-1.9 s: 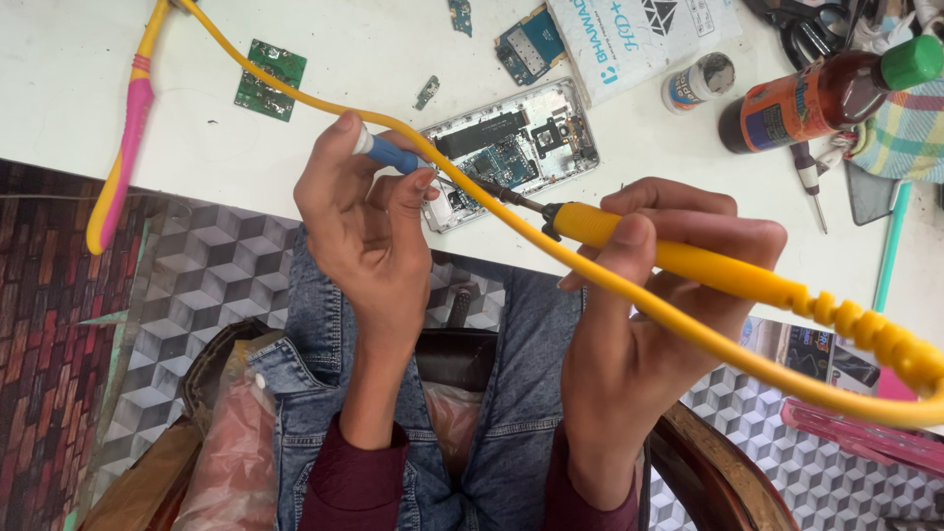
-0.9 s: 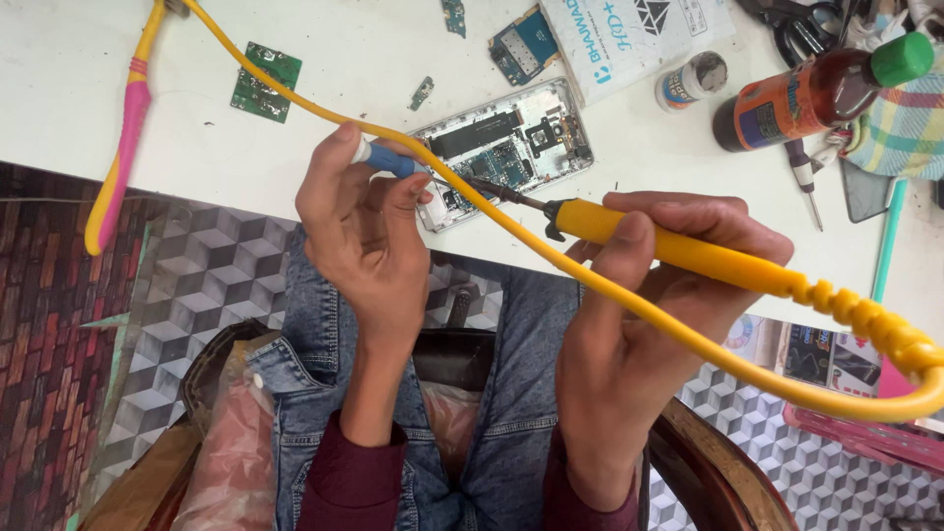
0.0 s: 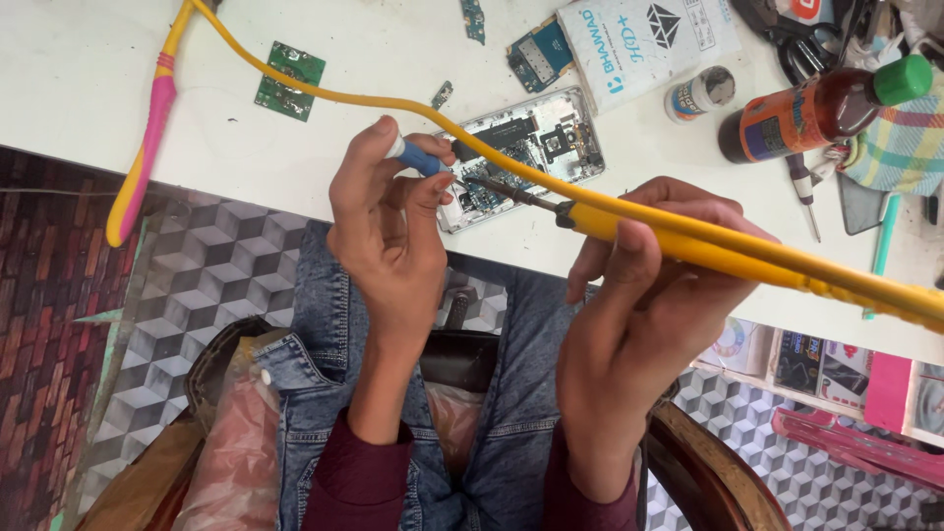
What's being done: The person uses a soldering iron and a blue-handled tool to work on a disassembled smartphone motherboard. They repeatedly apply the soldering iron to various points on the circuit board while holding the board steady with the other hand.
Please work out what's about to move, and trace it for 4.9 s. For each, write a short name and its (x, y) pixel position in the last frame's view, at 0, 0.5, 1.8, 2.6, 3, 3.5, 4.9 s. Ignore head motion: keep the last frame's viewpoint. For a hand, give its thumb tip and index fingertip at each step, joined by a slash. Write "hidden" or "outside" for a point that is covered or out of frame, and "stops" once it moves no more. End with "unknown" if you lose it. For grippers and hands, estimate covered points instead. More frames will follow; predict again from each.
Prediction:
yellow soldering iron: (693, 248) (684, 252) (692, 236) (719, 249) (728, 243) (881, 207) (833, 225)
left hand: (434, 173)/(391, 132) (434, 177)/(392, 136) (432, 176)/(397, 138) (436, 177)/(408, 144) (434, 177)/(410, 145) (435, 178)/(408, 145) (436, 176)/(401, 140)
right hand: (640, 221)/(682, 210) (604, 244)/(665, 186) (629, 220)/(670, 193) (663, 231)/(701, 216) (689, 231)/(728, 219) (895, 250)/(883, 222) (849, 223)/(859, 201)

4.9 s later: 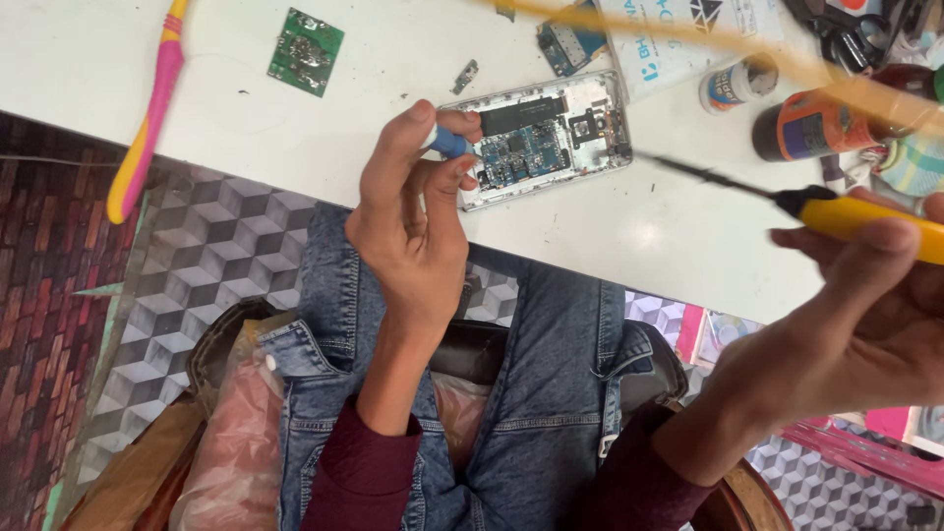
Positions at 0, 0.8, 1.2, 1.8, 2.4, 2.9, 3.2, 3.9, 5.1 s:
yellow soldering iron: (870, 224) (771, 223) (767, 217) (741, 233) (750, 236) (749, 236) (756, 225) (745, 226) (757, 220)
opened white smartphone frame: (541, 139) (541, 139) (541, 139) (530, 120) (541, 122) stops
blue phone motherboard: (522, 153) (522, 153) (522, 153) (506, 125) (513, 136) (518, 142) stops
left hand: (453, 157)/(419, 115) (457, 159)/(423, 118) (455, 160)/(421, 120) (436, 162)/(414, 112) (449, 152)/(420, 111) (451, 153)/(418, 108) (452, 152)/(420, 109) (450, 151)/(427, 108) (441, 157)/(394, 143)
right hand: (889, 223)/(898, 201) (743, 219)/(765, 197) (744, 203)/(753, 186) (680, 212)/(713, 197) (712, 212)/(740, 196) (712, 213)/(736, 206) (719, 210)/(748, 200) (710, 212)/(744, 196) (714, 204)/(741, 189)

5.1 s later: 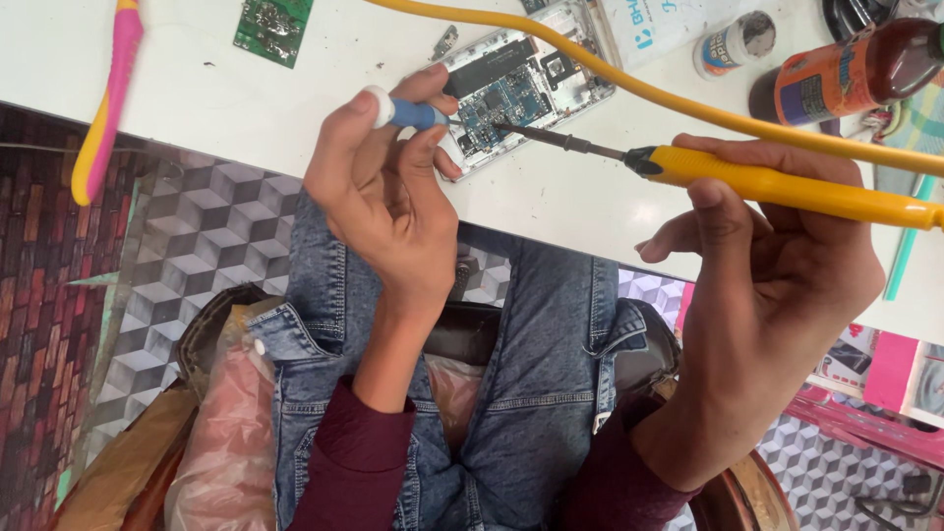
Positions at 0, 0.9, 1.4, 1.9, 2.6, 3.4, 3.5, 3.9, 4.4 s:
left hand: (423, 127)/(368, 110) (432, 125)/(381, 92) (435, 124)/(379, 103) (439, 125)/(379, 103) (438, 127)/(379, 105) (439, 126)/(379, 104) (439, 126)/(379, 102) (437, 124)/(382, 101) (435, 122)/(374, 90)

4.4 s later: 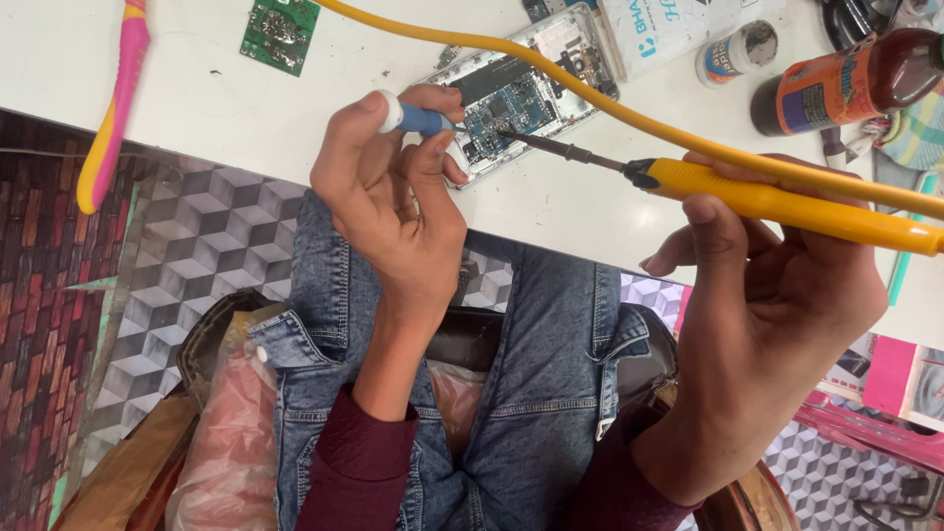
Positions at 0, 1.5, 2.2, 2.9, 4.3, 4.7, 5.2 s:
yellow soldering iron: (749, 199) (777, 205) (785, 192) (787, 195) (905, 158) (879, 153) (883, 158)
right hand: (703, 192)/(747, 164) (748, 188)/(768, 182) (751, 199)/(771, 178) (750, 191)/(777, 181) (928, 231)/(906, 179) (882, 203)/(883, 162) (898, 225)/(882, 180)

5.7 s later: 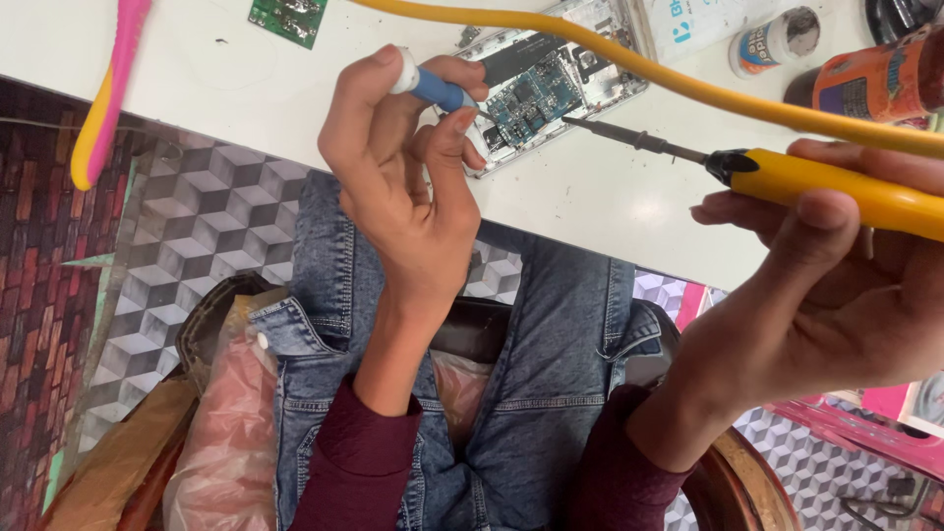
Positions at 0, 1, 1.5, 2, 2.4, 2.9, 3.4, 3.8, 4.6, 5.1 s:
yellow soldering iron: (819, 184) (789, 179) (786, 171) (774, 191) (770, 193) (766, 195) (745, 201) (749, 195) stops
blue phone motherboard: (531, 102) (531, 102) (524, 84) (521, 98) stops
left hand: (457, 104)/(389, 73) (457, 104)/(389, 73) (457, 105)/(390, 71) (448, 97)/(374, 57) (450, 103)/(386, 64) (446, 104)/(392, 59) (443, 103)/(389, 62) (453, 107)/(407, 66) stops
right hand: (835, 211)/(845, 172) (776, 190)/(825, 162) (768, 172)/(782, 155) (759, 194)/(766, 181) (735, 205)/(760, 189) (728, 196)/(787, 167) (724, 209)/(757, 195) (732, 200)/(750, 185) (737, 197)/(746, 186) (738, 213)/(748, 189)

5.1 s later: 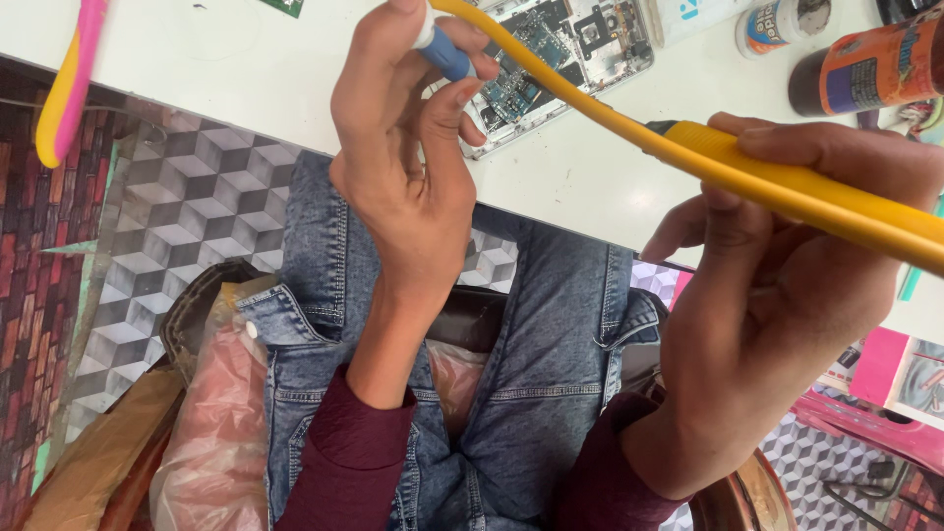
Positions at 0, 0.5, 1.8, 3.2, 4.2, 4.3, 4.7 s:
yellow soldering iron: (760, 168) (759, 165) (783, 165) (827, 143) (835, 136) (830, 137) (825, 138)
right hand: (752, 193)/(765, 167) (751, 186)/(763, 169) (809, 187)/(819, 159) (847, 188)/(843, 141) (852, 193)/(841, 151) (850, 196)/(841, 149) (845, 190)/(839, 143)

